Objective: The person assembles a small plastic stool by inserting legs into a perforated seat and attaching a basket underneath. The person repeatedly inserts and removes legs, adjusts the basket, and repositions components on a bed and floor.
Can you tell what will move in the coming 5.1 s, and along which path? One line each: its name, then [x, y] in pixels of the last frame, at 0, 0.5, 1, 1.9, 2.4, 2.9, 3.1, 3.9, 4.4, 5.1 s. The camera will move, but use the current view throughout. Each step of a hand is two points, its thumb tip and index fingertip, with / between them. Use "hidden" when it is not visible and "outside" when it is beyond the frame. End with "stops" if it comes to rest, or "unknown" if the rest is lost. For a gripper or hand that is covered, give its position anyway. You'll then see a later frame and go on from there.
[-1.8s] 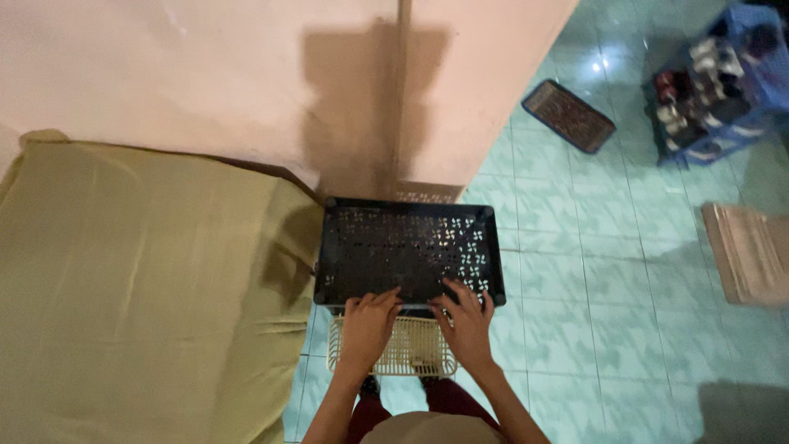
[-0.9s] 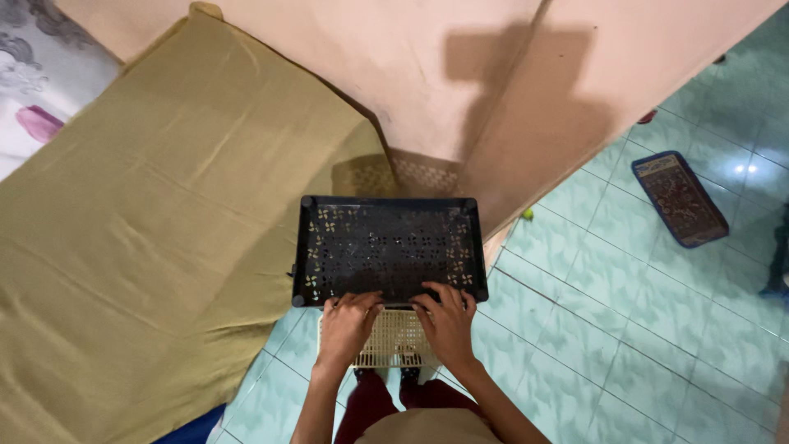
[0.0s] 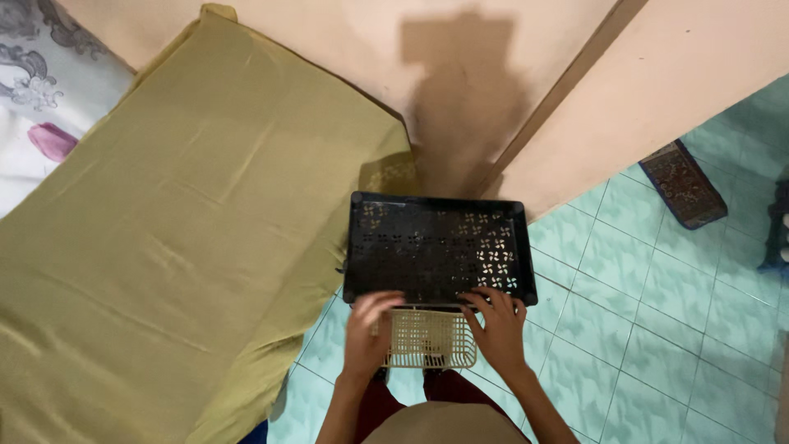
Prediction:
black perforated plastic tray: [439, 249] [437, 249] [454, 262] [462, 268] [460, 282] [454, 288] [449, 274] [436, 274] [435, 277] [451, 249]
black plastic rack with legs: hidden [416, 273] [413, 267] [419, 273] [412, 282] [405, 292] [411, 293] hidden hidden [404, 266]
cream plastic basket: [415, 339] [403, 343] [407, 348] [416, 350] [408, 358] [410, 360] [421, 355] [453, 338] hidden hidden
left hand: [389, 310]/[398, 299] [371, 301]/[368, 284] [378, 295]/[372, 303] [373, 314]/[378, 289] [370, 243]/[374, 220] [361, 245]/[364, 228] [356, 247]/[358, 232] [327, 270]/[341, 259] [421, 215]/[427, 184] [442, 210]/[453, 210]
right hand: [464, 310]/[465, 297] [352, 322]/[374, 293] [369, 310]/[395, 302] [356, 326]/[380, 310] [374, 239]/[382, 222] [362, 246]/[375, 227] [394, 240]/[398, 212] [474, 173]/[478, 184] [449, 173]/[444, 184] [430, 179]/[431, 185]

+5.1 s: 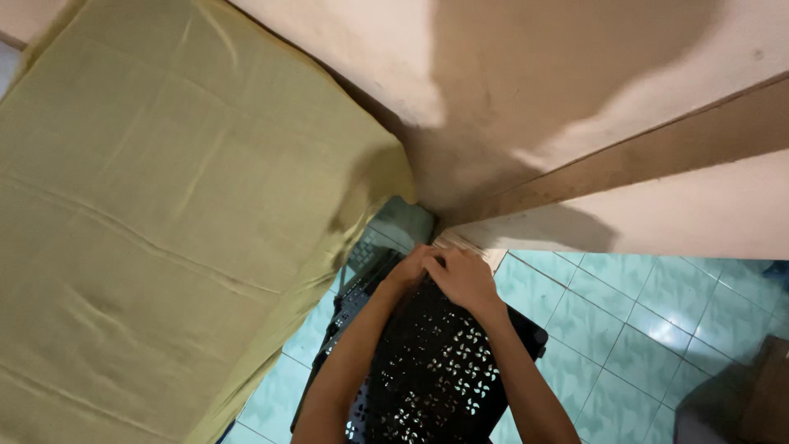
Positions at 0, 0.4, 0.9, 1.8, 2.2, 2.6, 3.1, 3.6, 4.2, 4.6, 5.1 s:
black perforated plastic tray: [444, 364] [445, 365] [447, 365] [448, 363] [448, 363] [447, 365] [447, 364] [429, 368] [434, 369] [423, 364] [416, 360]
black plastic rack with legs: [385, 327] [381, 328] [384, 330] [383, 327] [382, 326] [382, 326] [381, 324] [376, 327] [373, 315] [363, 325] [357, 315]
cream plastic basket: hidden hidden hidden hidden hidden hidden hidden hidden [404, 362] [392, 364] [374, 367]
left hand: [436, 261]/[449, 258] [442, 263]/[453, 257] [440, 265]/[445, 264] [447, 267]/[455, 261] [448, 266]/[451, 265] [448, 265]/[457, 259] [449, 266]/[451, 263] [449, 276]/[449, 273] [425, 241]/[428, 233] [413, 258]/[418, 248] [305, 308]/[323, 283]
right hand: [428, 260]/[427, 257] [427, 262]/[429, 260] [428, 262]/[428, 264] [429, 260]/[429, 264] [430, 262]/[430, 265] [431, 262]/[432, 264] [433, 261]/[433, 264] [439, 263]/[432, 266] [447, 273]/[434, 270] [413, 228]/[411, 238] [458, 226]/[453, 238]

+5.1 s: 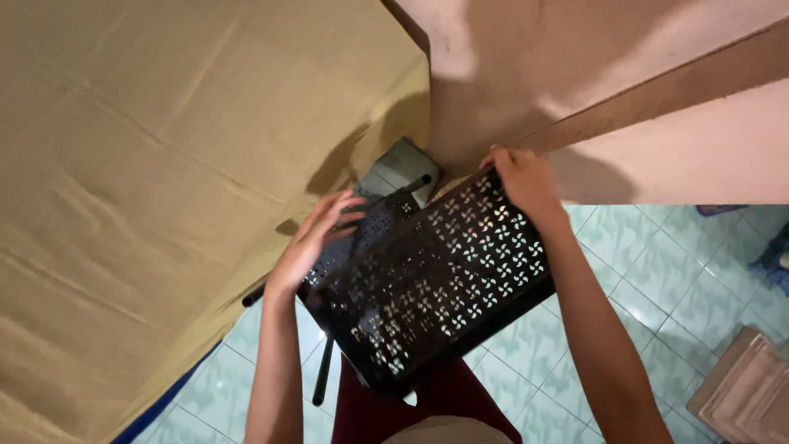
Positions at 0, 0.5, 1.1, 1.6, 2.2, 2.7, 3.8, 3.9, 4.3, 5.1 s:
black perforated plastic tray: [434, 281] [427, 263] [371, 239] [197, 92] [227, 87] [195, 80] [196, 75] [197, 76] [200, 77] [218, 76]
black plastic rack with legs: [376, 253] [376, 253] [376, 253] [376, 253] [369, 231] stops
small dark plastic clip: hidden hidden hidden hidden hidden [318, 158] [289, 136] [288, 136] [289, 134] [119, 147]
small dark plastic clip: hidden hidden hidden hidden hidden hidden [53, 96] [53, 97] [61, 101] [71, 93]
left hand: [333, 211]/[349, 195] [338, 335]/[307, 297] [243, 304]/[221, 275] [110, 183]/[99, 171] [144, 133]/[139, 124] [94, 97]/[83, 90] [282, 147]/[282, 140] [283, 147]/[282, 141] [281, 145]/[279, 141] [108, 157]/[116, 149]
right hand: [498, 147]/[486, 165] [505, 139]/[509, 161] [489, 236]/[485, 199] [286, 287]/[301, 235] [262, 232]/[272, 231] [313, 168]/[328, 142] [287, 142]/[279, 124] [289, 144]/[278, 122] [280, 137]/[285, 116] [308, 85]/[337, 74]

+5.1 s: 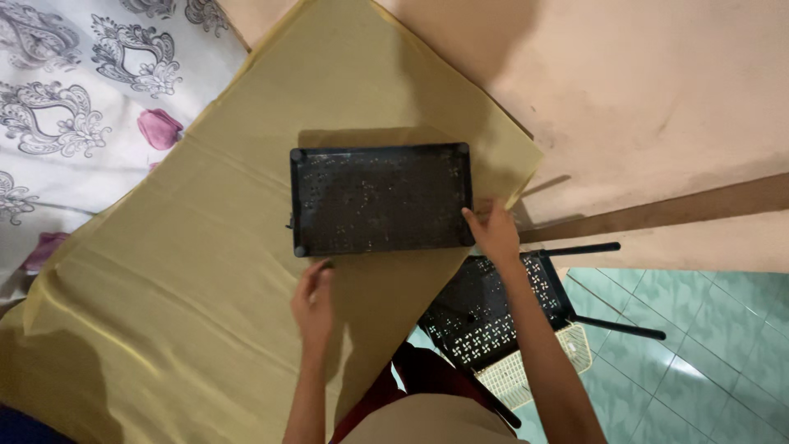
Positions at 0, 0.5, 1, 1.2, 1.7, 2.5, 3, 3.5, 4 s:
black perforated plastic tray: [382, 200] [414, 201] [431, 196] [429, 197] [426, 195] [426, 193] [429, 202] [429, 202] [421, 211]
small dark plastic clip: [325, 265] [286, 262] stops
small dark plastic clip: [290, 224] [318, 212] [335, 204] [331, 206] [324, 199] [314, 181] [311, 216] [276, 254] [280, 261]
left hand: [326, 277]/[325, 268] [292, 268]/[286, 264] [353, 208]/[320, 189] [347, 217]/[329, 202] [342, 220]/[312, 197] [340, 221]/[306, 195] [322, 239]/[314, 221] [295, 255]/[269, 245] [339, 238]/[330, 232]
right hand: [464, 210]/[483, 198] [498, 214]/[503, 208] [500, 212]/[524, 195] [414, 212]/[414, 193] [340, 212]/[335, 210] [340, 209]/[336, 200] [326, 235]/[322, 224] [437, 258]/[440, 236] [502, 239]/[499, 235]

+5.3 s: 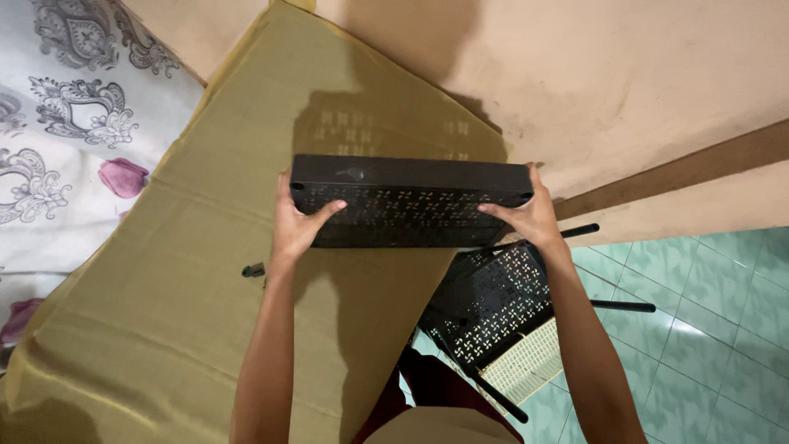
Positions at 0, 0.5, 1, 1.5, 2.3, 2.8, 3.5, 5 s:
black perforated plastic tray: [412, 202] [427, 166] [413, 157] [422, 153] [417, 137] stops
black plastic rack with legs: [489, 308] [489, 308] [489, 308] [489, 308] [489, 308] [489, 308] [489, 308] [533, 297]
cream plastic basket: [533, 361] [533, 361] [533, 361] [533, 361] [533, 361] [533, 361] [533, 361] [580, 350]
tiny black plastic piece: hidden [329, 237] [329, 237] [329, 237] [393, 251] [468, 265] [281, 292] hidden
left hand: [342, 203]/[307, 165] [339, 181]/[323, 151] [336, 161]/[319, 141] [337, 244]/[322, 226] [386, 250]/[381, 242] [461, 268]/[459, 264] [293, 285]/[259, 272] [470, 342]/[472, 304]
right hand: [485, 206]/[516, 164] [498, 211]/[510, 205] [488, 230]/[483, 217] [497, 231]/[501, 215] [510, 281]/[530, 267] [507, 287]/[525, 271] [483, 285]/[490, 268] [638, 289]/[682, 282]

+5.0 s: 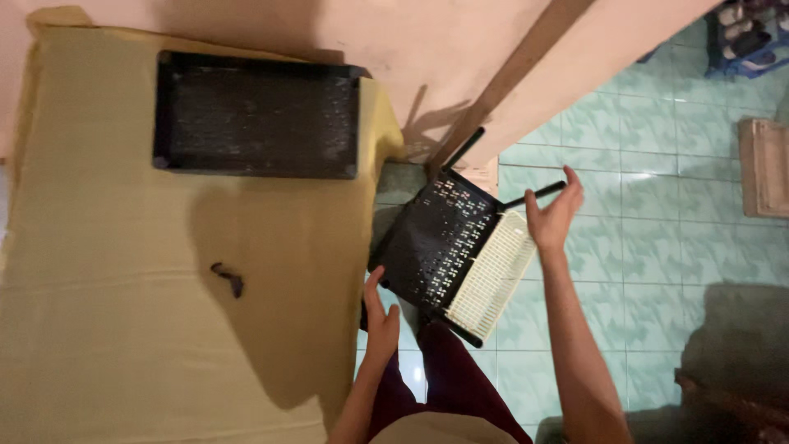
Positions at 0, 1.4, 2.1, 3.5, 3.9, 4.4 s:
black plastic rack with legs: [435, 242] [477, 192] [463, 192] stops
cream plastic basket: [493, 275] [478, 254] [465, 269] [482, 279] [480, 279] [384, 276]
left hand: [393, 310]/[381, 273] [369, 216]/[373, 200] [404, 250]/[395, 244] [395, 279]/[397, 269] [385, 286]/[392, 281] [292, 351]/[307, 329]
right hand: [530, 191]/[562, 168] [566, 228]/[587, 210] [519, 259]/[516, 250] [550, 284]/[546, 280] [539, 288]/[539, 284] [466, 280]/[458, 273]

